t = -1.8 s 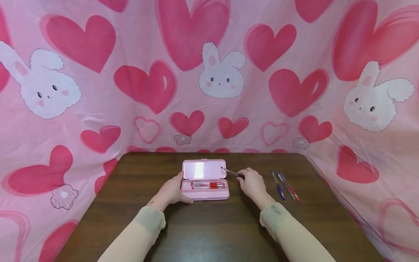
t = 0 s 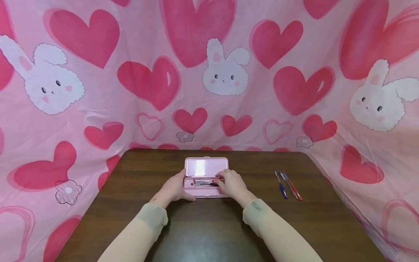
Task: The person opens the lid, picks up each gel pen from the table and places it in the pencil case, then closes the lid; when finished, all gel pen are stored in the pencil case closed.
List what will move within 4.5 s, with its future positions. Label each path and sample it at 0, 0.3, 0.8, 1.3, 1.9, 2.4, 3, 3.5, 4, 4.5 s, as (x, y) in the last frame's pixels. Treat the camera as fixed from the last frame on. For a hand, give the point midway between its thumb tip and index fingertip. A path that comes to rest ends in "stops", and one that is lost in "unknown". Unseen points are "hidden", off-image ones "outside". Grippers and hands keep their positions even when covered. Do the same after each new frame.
red gel pen: (293, 186) (293, 186) (293, 186) (293, 186) (293, 186) (291, 183) (290, 184) (285, 181) (269, 175) (249, 172)
right hand: (215, 181) (228, 174) (250, 171) (272, 173) (292, 180) (292, 187) (294, 190) (290, 185) (272, 180) (252, 177)

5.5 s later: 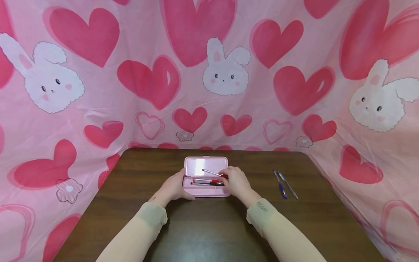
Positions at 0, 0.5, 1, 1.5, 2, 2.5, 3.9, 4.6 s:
red gel pen: (215, 174) (206, 180) (207, 181) stops
gray pen with light blue clip: (288, 185) (288, 185) (288, 185) (288, 185) (288, 185) hidden (283, 178) (286, 178)
right hand: (219, 179) (208, 184) (208, 186) (221, 178) (246, 171) (270, 169) (287, 178) (289, 180)

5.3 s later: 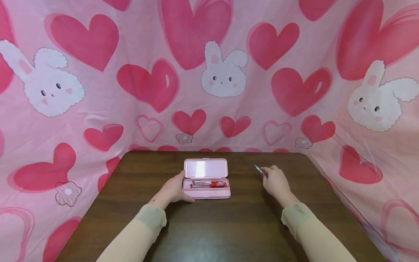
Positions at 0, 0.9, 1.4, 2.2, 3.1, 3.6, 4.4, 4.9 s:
gray pen with light blue clip: (263, 172) (226, 175) (211, 177) (202, 182) (207, 182) stops
right hand: (263, 173) (226, 178) (211, 181) (201, 185) (214, 175) (237, 169) (271, 175) (281, 181)

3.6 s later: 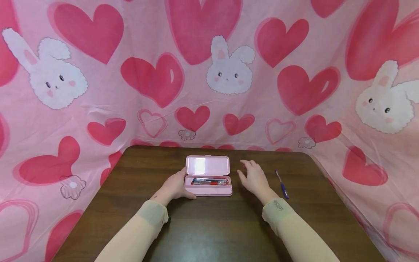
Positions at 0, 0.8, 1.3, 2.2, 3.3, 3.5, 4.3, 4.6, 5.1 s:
blue gel pen: (282, 184) (282, 184) (282, 184) (282, 182) (253, 170) (246, 169) (214, 174) (209, 176) (207, 180)
right hand: (240, 168) (274, 174) (285, 180) (286, 186) (259, 176) (251, 175) (221, 180) (216, 181) (212, 183)

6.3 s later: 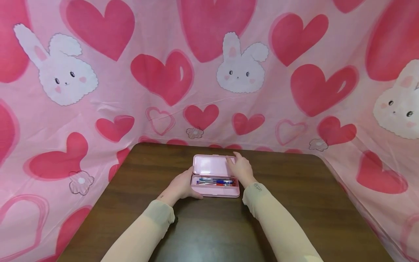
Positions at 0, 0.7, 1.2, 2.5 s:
pink pencil case: (215, 176) (215, 177) (215, 181) (214, 185)
right hand: (231, 156) (232, 158) (231, 166) (226, 195)

